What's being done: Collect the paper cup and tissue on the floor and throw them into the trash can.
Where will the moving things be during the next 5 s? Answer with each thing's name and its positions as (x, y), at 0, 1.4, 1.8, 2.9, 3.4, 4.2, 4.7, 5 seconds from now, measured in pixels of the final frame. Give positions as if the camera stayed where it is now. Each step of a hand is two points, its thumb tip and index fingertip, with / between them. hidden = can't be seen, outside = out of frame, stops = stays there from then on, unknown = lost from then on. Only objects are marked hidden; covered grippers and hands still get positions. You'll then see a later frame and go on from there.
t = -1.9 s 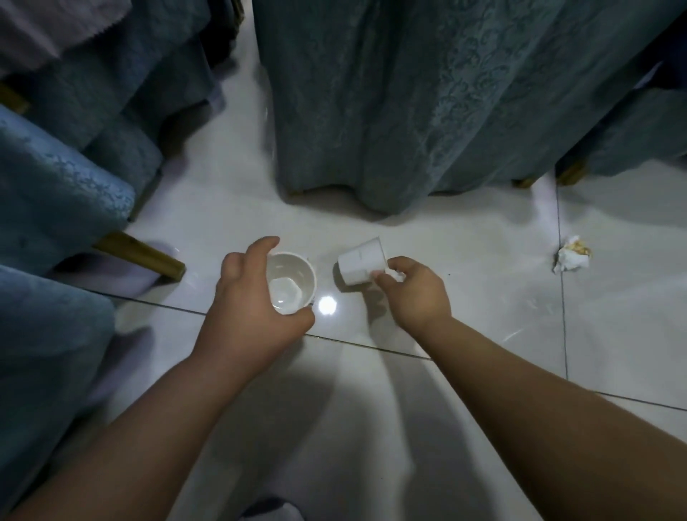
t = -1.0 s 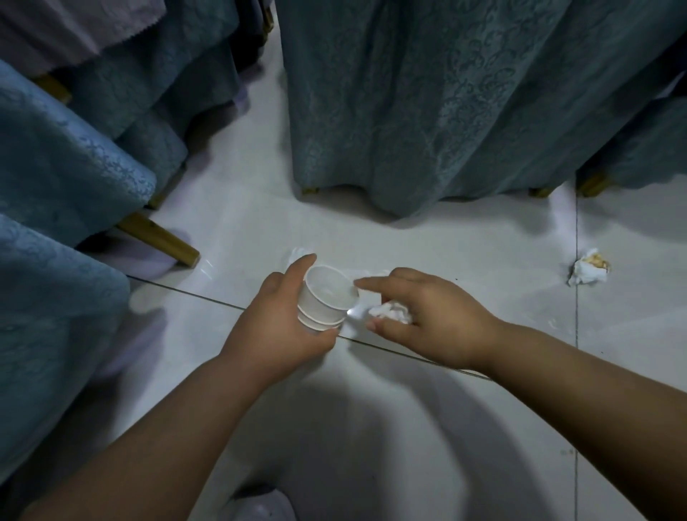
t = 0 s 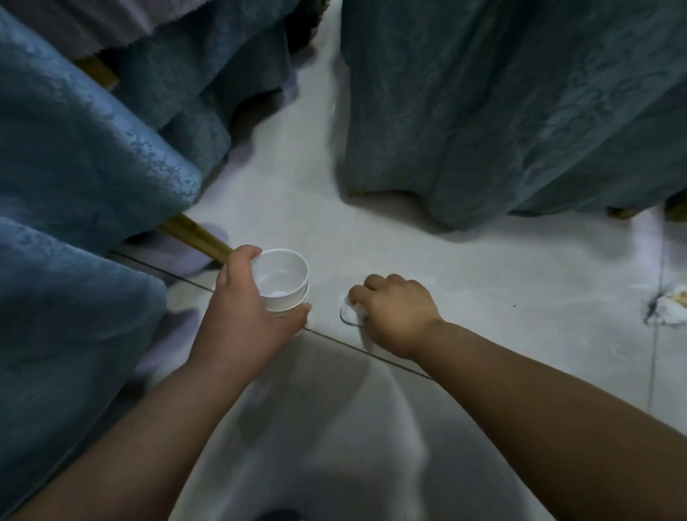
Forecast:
white paper cup stack: (283, 307) (612, 334) outside hidden hidden hidden hidden hidden
white paper cup: (281, 278) (619, 307) outside hidden hidden hidden hidden hidden
stained crumpled tissue wad: (671, 307) (631, 314) outside hidden hidden hidden hidden hidden
left hand: (308, 308)/(261, 247) (637, 348)/(618, 263) outside unknown
right hand: (360, 305)/(352, 289) (645, 324)/(635, 295) outside/(655, 370) unknown

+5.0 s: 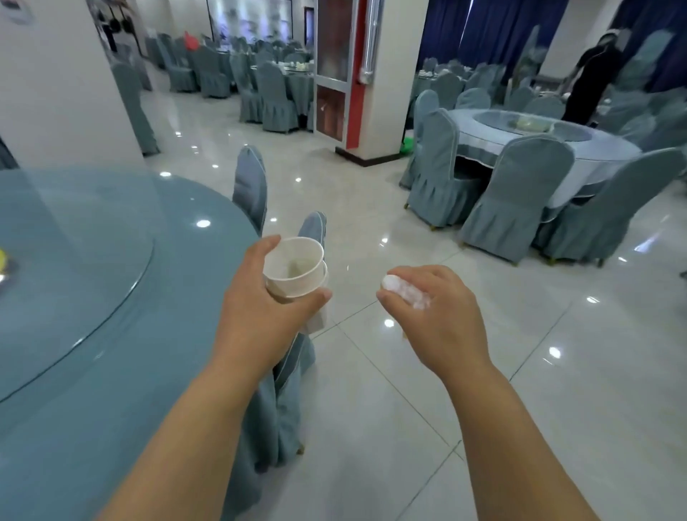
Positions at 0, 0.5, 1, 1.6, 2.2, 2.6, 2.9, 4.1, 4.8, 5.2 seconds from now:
white paper cup stack: (310, 317) (378, 225) (366, 185) (340, 149) (313, 128) (275, 123) (246, 108) (106, 112) outside outside
white paper cup: (294, 265) (385, 177) (373, 144) (344, 115) (316, 98) (275, 96) (246, 82) (98, 82) outside outside
stained crumpled tissue wad: (406, 291) (444, 210) (409, 167) (379, 133) (337, 113) (295, 108) (267, 93) (112, 89) (13, 96) outside
left hand: (327, 290)/(286, 235) (403, 187)/(376, 157) (386, 151)/(364, 131) (355, 121)/(338, 107) (325, 103)/(309, 91) (284, 99)/(266, 89) (253, 87)/(240, 76) (107, 85)/(88, 78) outside outside
right hand: (384, 288)/(383, 278) (436, 194)/(439, 188) (408, 152)/(406, 148) (375, 119)/(375, 116) (337, 101)/(335, 99) (297, 98)/(294, 96) (267, 85)/(268, 80) (114, 77)/(114, 73) (8, 80)/(4, 77) outside

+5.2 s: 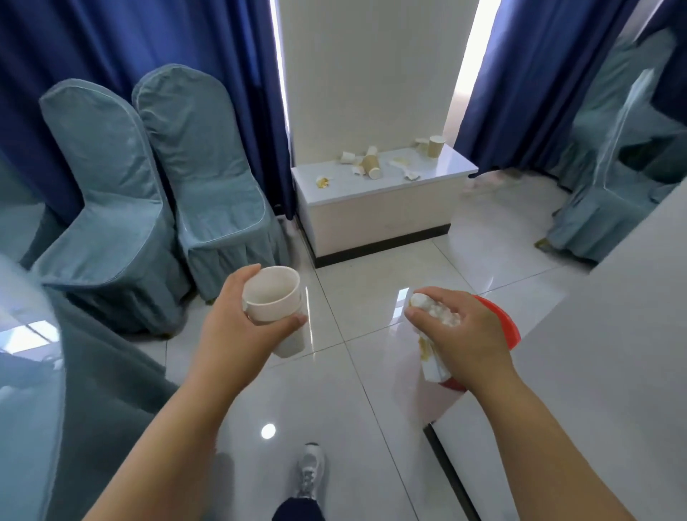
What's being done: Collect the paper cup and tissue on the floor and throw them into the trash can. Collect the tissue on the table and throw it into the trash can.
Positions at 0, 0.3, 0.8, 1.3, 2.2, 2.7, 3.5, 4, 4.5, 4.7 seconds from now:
white paper cup stack: (288, 341) (316, 257) (394, 241) (426, 270) (443, 336) (443, 336) (443, 336) hidden hidden hidden
white paper cup: (273, 292) (312, 203) (407, 193) (450, 231) hidden hidden hidden hidden hidden hidden
stained crumpled tissue wad: (434, 314) (421, 270) (468, 282) (485, 314) (454, 355) (454, 355) (454, 355) hidden hidden hidden
left hand: (305, 313)/(266, 265) (331, 220)/(310, 185) (416, 204)/(408, 182) (455, 239)/(451, 226) (455, 300)/(455, 297) (466, 275)/(465, 272) (428, 160)/(425, 161) (388, 115)/(386, 117) (354, 139)/(350, 142) (345, 148)/(341, 151)
right hand: (411, 308)/(415, 293) (397, 245)/(402, 237) (461, 244)/(464, 238) (488, 265)/(490, 261) (484, 313)/(492, 321) (482, 290)/(483, 292) (451, 162)/(451, 164) (410, 117)/(410, 119) (387, 130)/(387, 133) (379, 137)/(380, 140)

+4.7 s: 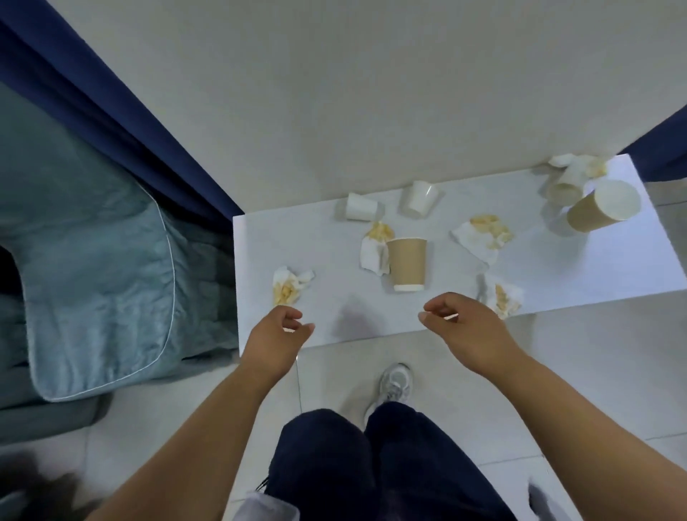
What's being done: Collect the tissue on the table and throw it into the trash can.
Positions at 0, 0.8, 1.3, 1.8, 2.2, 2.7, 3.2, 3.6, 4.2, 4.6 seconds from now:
small yellow-stained tissue: (288, 286) (314, 281) hidden hidden hidden hidden hidden hidden hidden hidden
folded yellow-stained tissue: (376, 248) (376, 248) (378, 240) (371, 255) (369, 253) (442, 216) hidden hidden hidden hidden
crumpled yellow-stained tissue: (501, 297) (501, 297) (501, 297) (501, 296) (477, 297) (478, 290) (555, 248) (597, 198) (599, 174) (582, 185)
large yellow-stained tissue: (482, 236) (482, 236) (482, 236) (482, 236) (482, 236) (482, 236) (492, 230) (493, 235) (531, 194) (528, 204)
left hand: (311, 318)/(301, 312) (307, 281)/(310, 275) (371, 263)/(387, 238) (360, 259)/(370, 250) (360, 245)/(375, 223) (464, 228)/(447, 218) (490, 251)/(488, 222) (480, 240)/(486, 235) (523, 183)/(528, 183) (520, 194)/(524, 193)
right hand: (421, 309)/(423, 307) (419, 268)/(419, 270) (459, 280)/(468, 277) (460, 297)/(476, 277) (462, 307)/(460, 279) (487, 293)/(479, 288) (567, 247)/(570, 229) (608, 194)/(605, 182) (606, 171)/(596, 167) (588, 184)/(584, 180)

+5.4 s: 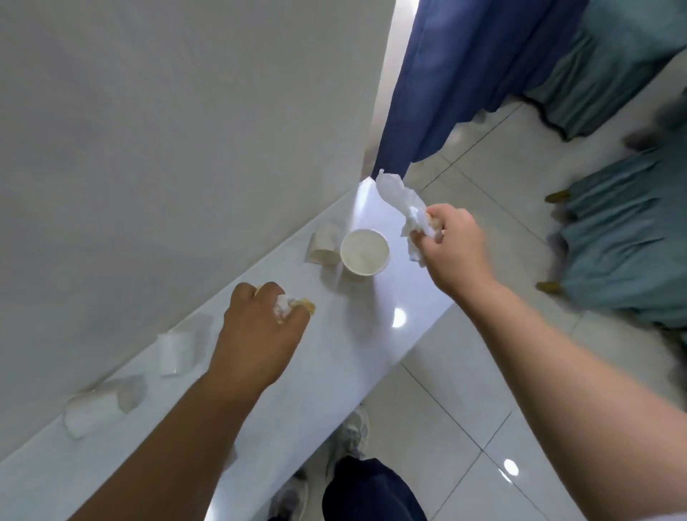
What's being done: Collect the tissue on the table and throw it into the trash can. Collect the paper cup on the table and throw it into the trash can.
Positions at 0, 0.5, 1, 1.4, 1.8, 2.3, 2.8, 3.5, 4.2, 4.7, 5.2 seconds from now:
crumpled yellow-stained tissue: (419, 245) outside outside outside outside outside hidden hidden hidden hidden hidden
large yellow-stained tissue: (291, 307) (324, 417) outside outside outside outside outside outside hidden hidden hidden
long yellow-stained tissue: (403, 201) (459, 439) outside outside outside outside outside outside hidden hidden hidden
left hand: (306, 300)/(288, 306) (325, 513)/(325, 505) outside outside outside outside outside outside outside outside/(122, 505) (173, 467)/(139, 442)
right hand: (419, 225)/(419, 218) outside outside outside outside outside outside outside outside outside/(257, 490) (231, 420)/(241, 404)

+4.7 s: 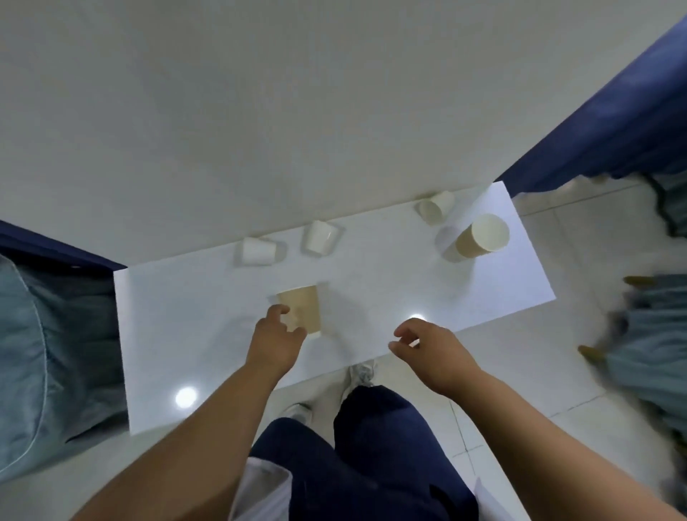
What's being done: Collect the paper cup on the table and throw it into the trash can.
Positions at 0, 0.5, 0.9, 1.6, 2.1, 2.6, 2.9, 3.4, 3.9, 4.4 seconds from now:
brown paper cup: (302, 309) (304, 307) (311, 300) (399, 251) (425, 252) (426, 256) (426, 260) (406, 276) (387, 274) (361, 296)
brown paper cup: (482, 236) (482, 236) (482, 236) (482, 236) (477, 237) (459, 222) (450, 239) (412, 255) (392, 254) (365, 274)
small white paper cup: (436, 207) (436, 207) (436, 207) (436, 207) (436, 207) (436, 207) (436, 207) (436, 207) (417, 216) (397, 225)
left hand: (302, 326)/(288, 308) (308, 307)/(285, 283) (316, 303)/(284, 271) (419, 257)/(384, 223) (446, 257)/(414, 223) (445, 261)/(416, 224) (448, 266)/(424, 226) (425, 275)/(391, 232) (406, 275)/(374, 232) (375, 297)/(344, 254)
right hand: (390, 339)/(394, 331) (377, 290)/(379, 286) (376, 289)/(380, 288) (471, 254)/(479, 241) (482, 250)/(476, 207) (482, 197)/(478, 191) (462, 218)/(450, 208) (439, 228)/(441, 218) (445, 220)/(417, 195) (388, 232)/(400, 205)

